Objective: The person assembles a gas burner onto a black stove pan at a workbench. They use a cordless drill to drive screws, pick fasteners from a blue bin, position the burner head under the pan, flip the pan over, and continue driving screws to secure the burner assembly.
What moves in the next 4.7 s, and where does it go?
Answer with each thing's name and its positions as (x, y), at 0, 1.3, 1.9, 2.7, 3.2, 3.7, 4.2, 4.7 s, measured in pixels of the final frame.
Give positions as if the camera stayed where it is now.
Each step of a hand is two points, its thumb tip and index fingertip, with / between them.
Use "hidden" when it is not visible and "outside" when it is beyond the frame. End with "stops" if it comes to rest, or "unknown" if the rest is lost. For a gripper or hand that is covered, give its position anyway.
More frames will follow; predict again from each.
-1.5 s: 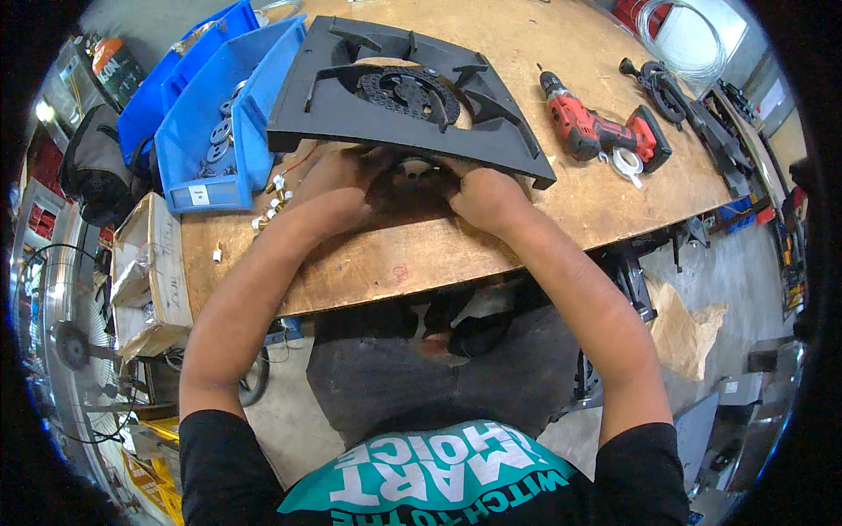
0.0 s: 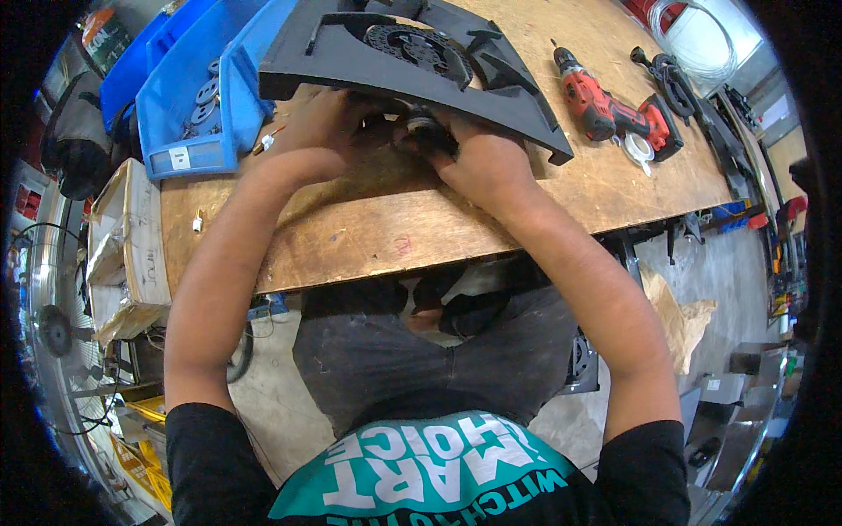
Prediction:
black square stove pan with burner: (414, 63) (408, 57) (417, 54) (404, 55) (409, 46) (404, 54) stops
brass fitting with white tape: hidden hidden hidden hidden hidden (438, 167) (459, 173) (438, 154)
round metal air shutter disc: hidden hidden hidden hidden hidden (409, 154) (422, 139) (423, 131)
left hand: (384, 136)/(392, 109) (417, 128)/(411, 107) (413, 132)/(400, 97) (377, 98)/(353, 77) (336, 77)/(328, 61) (420, 174)/(437, 139) (401, 164)/(423, 120) (404, 144)/(423, 109)
right hand: (431, 153)/(437, 112) (446, 153)/(440, 114) (448, 155)/(451, 128) (383, 207)/(383, 179) (336, 154)/(341, 145) (445, 180)/(448, 154) (453, 182)/(466, 169) (436, 168)/(451, 150)

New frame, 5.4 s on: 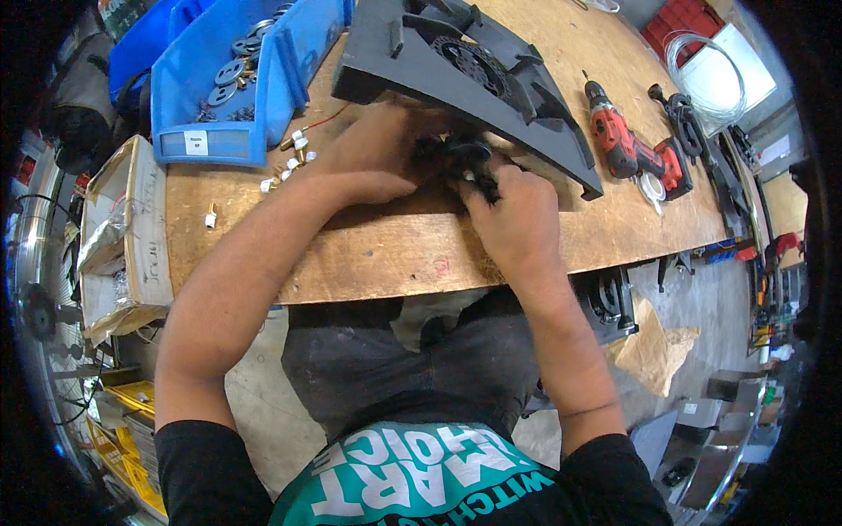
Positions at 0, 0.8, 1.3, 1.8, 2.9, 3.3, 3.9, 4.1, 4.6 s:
black square stove pan with burner: (468, 72) (476, 58) (478, 59) (477, 61) (479, 58) (476, 59) (469, 59) (475, 67) (471, 67)
round metal air shutter disc: (466, 151) hidden hidden hidden hidden hidden hidden (460, 166) (457, 166)
left hand: (436, 168)/(464, 127) (443, 189)/(475, 147) (444, 171)/(462, 143) (457, 179)/(460, 158) (457, 171)/(460, 150) (458, 170)/(462, 149) (460, 180)/(489, 152) (430, 176)/(471, 148) (423, 174)/(476, 141)
right hand: (466, 187)/(482, 175) (490, 174)/(506, 168) (497, 176)/(506, 150) (500, 193)/(511, 171) (499, 184)/(508, 156) (499, 183)/(511, 160) (484, 186)/(498, 194) (465, 194)/(488, 197) (462, 193)/(485, 186)

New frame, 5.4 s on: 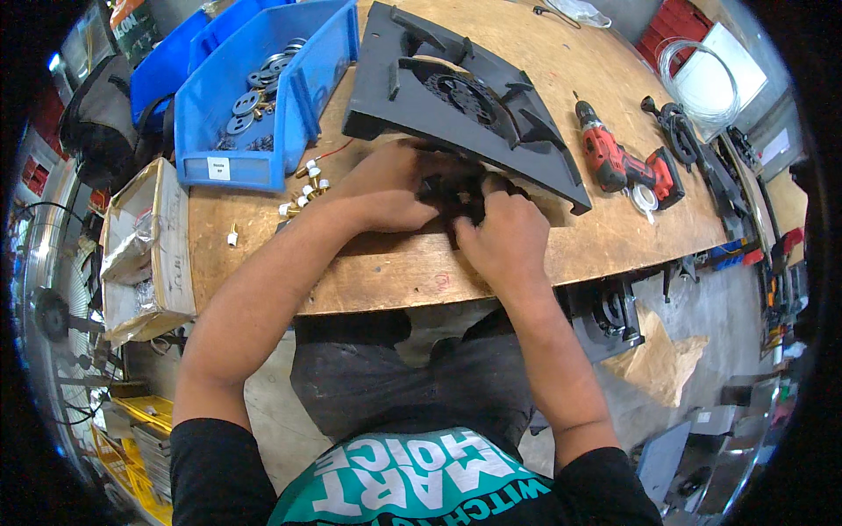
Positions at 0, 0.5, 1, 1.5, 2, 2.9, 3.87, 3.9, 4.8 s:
black square stove pan with burner: (464, 103) (463, 104) (461, 101) (461, 107) (445, 103) (454, 108) (464, 103) stops
left hand: (441, 202)/(473, 169) (441, 203)/(471, 171) (450, 203)/(476, 171) (397, 205)/(399, 145) (369, 175)/(369, 130) (388, 189)/(395, 142) (413, 201)/(441, 166) (413, 200)/(439, 165) (422, 210)/(431, 151)
right hand: (458, 210)/(483, 205) (458, 211)/(480, 209) (460, 210)/(483, 209) (434, 214)/(452, 225) (432, 207)/(450, 207) (429, 211)/(448, 214) (455, 208)/(471, 204) (456, 206)/(472, 203) (445, 209)/(466, 207)

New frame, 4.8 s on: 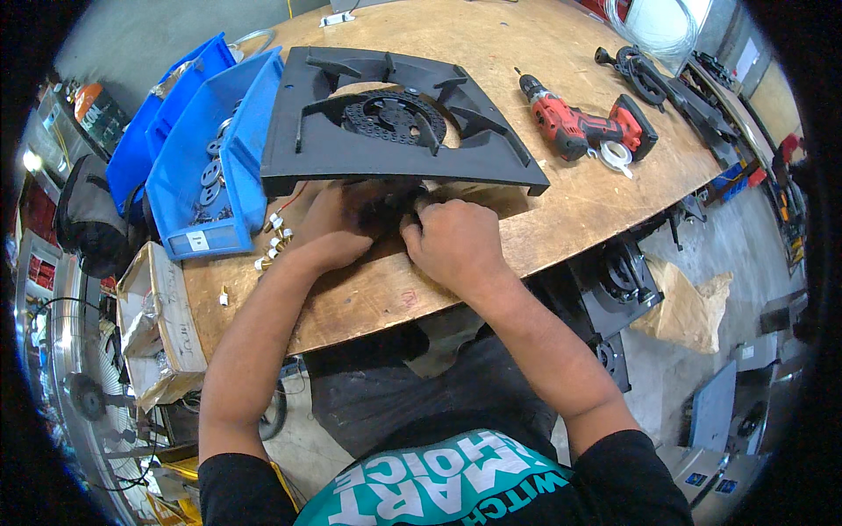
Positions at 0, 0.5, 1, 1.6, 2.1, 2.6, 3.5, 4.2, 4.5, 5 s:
left hand: (384, 232)/(378, 174) (381, 227)/(398, 186) (386, 226)/(401, 180) (381, 214)/(418, 170) (377, 213)/(412, 170) (383, 209)/(407, 172) (373, 219)/(390, 175) (369, 219)/(395, 174) (374, 220)/(388, 179) (384, 218)/(389, 185)
right hand: (402, 226)/(425, 218) (411, 221)/(430, 220) (415, 217)/(441, 207) (414, 216)/(436, 201) (421, 213)/(439, 206) (415, 208)/(435, 202) (409, 220)/(427, 213) (405, 214)/(424, 215) stops

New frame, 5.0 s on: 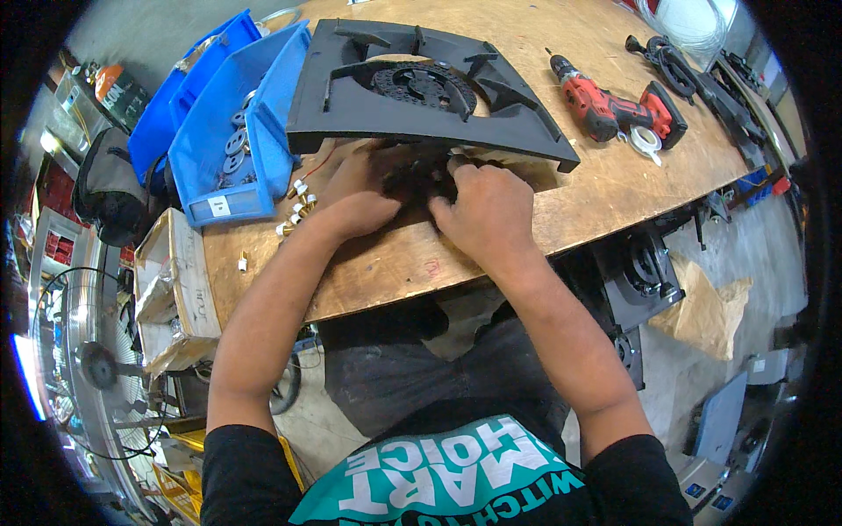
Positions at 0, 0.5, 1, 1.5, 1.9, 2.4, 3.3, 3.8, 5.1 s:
round metal air shutter disc: (425, 175) (425, 175) (425, 173) (432, 168) (438, 163) (432, 159) (437, 163) (432, 168) (439, 165)
left hand: (410, 188)/(417, 155) (415, 187)/(419, 152) (411, 193)/(420, 152) (410, 188)/(415, 146) (405, 178)/(415, 140) (395, 170)/(402, 143) (398, 175)/(403, 146) (390, 178)/(392, 150) (402, 169)/(406, 151)
right hand: (438, 183)/(457, 183) (435, 185)/(455, 185) (442, 184)/(457, 180) (442, 187)/(457, 179) (468, 164)/(476, 171) (468, 167)/(478, 165) (449, 186)/(468, 179) (431, 192)/(445, 194) (431, 189)/(447, 190)

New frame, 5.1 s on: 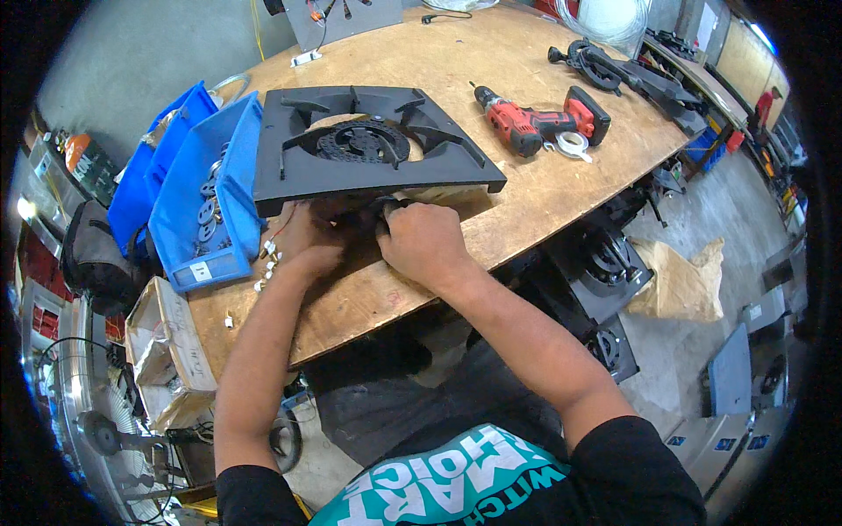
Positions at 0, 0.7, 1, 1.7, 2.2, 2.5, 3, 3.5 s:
black square stove pan with burner: (366, 142) (364, 142) (364, 143) (355, 138) (355, 63) (639, 136) (681, 413) (624, 373)
brass fitting with white tape: hidden hidden hidden (384, 216) (473, 73) (802, 178) (679, 458) (640, 383)
round metal air shutter disc: (387, 209) (384, 209) (386, 208) (381, 210) (468, 76) (784, 176) (674, 455) (634, 381)
left hand: (355, 219)/(356, 201) (355, 220)/(356, 204) (360, 219)/(361, 203) (335, 186)/(331, 170) (339, 204)/(337, 187) (333, 205)/(332, 188) (319, 190)/(319, 180) (258, 226)/(259, 215)
right hand: (382, 231)/(397, 230) (387, 234)/(401, 235) (384, 232)/(398, 233) (372, 189)/(344, 148) (416, 16)/(393, 7) (742, 33)/outside (700, 410)/(709, 392) (660, 375)/(664, 370)

